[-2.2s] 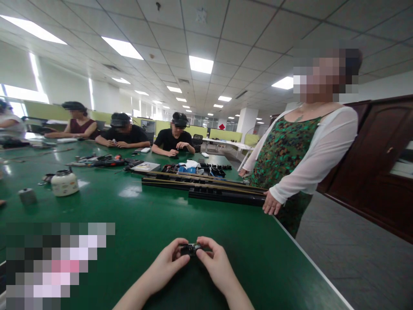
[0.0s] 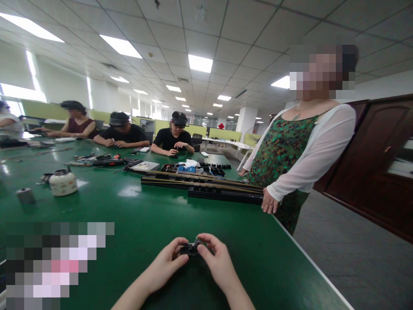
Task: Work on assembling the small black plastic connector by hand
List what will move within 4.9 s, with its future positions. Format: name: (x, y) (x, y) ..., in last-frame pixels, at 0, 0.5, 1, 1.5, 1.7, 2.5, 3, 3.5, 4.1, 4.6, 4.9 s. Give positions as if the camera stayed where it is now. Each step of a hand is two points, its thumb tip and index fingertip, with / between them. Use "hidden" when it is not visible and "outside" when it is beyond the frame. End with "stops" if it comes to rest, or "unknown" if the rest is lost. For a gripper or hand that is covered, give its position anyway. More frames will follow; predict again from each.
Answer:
small dark connector cover: (197, 243) (194, 251) (196, 251) hidden hidden hidden hidden hidden hidden hidden hidden
left hand: (190, 256)/(191, 245) (190, 256)/(191, 246) (189, 251)/(190, 245) (188, 255)/(191, 246) (188, 253)/(190, 245) (187, 253)/(190, 245) (185, 254)/(188, 247) (184, 259)/(187, 247) (184, 260)/(189, 249) (183, 264)/(189, 247) (185, 266)/(189, 252)
right hand: (198, 245)/(196, 237) (196, 260)/(190, 250) (197, 258)/(191, 249) (198, 256)/(191, 250) (198, 256)/(191, 250) (200, 259)/(194, 244) (200, 256)/(195, 247) (202, 259)/(196, 247) (204, 253)/(196, 247) (193, 261)/(192, 253) (196, 263)/(192, 255)

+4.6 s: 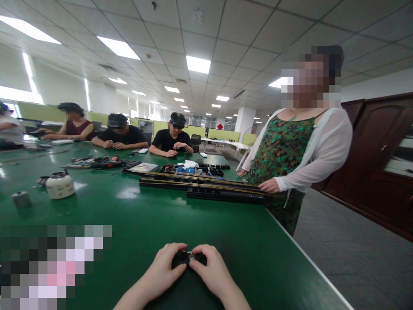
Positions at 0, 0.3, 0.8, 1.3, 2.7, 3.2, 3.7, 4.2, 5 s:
small dark connector cover: hidden hidden (195, 256) (202, 247) (212, 237) (198, 252) (194, 256) hidden hidden
right hand: (193, 262)/(191, 254) (196, 265)/(191, 256) (196, 264)/(192, 255) (203, 248)/(201, 239) (212, 240)/(211, 228) (200, 256)/(196, 245) (196, 261)/(191, 253) (195, 270)/(191, 258) (199, 262)/(195, 247)

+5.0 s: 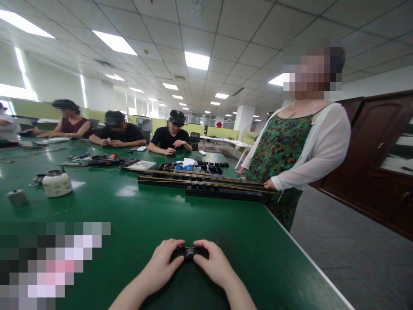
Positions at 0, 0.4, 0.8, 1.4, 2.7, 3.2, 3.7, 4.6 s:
small dark connector cover: hidden hidden hidden hidden hidden (191, 251) (203, 239) (208, 232)
right hand: (196, 258)/(193, 244) (197, 255)/(194, 244) (196, 254)/(194, 244) (196, 254)/(194, 245) (191, 259)/(189, 249) (192, 256)/(190, 247) (202, 242)/(200, 232) (209, 234)/(209, 224)

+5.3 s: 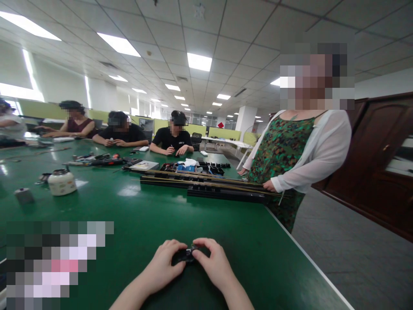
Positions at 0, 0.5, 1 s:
right hand: (196, 252)/(193, 244) (191, 262)/(188, 252) (194, 262)/(189, 249)

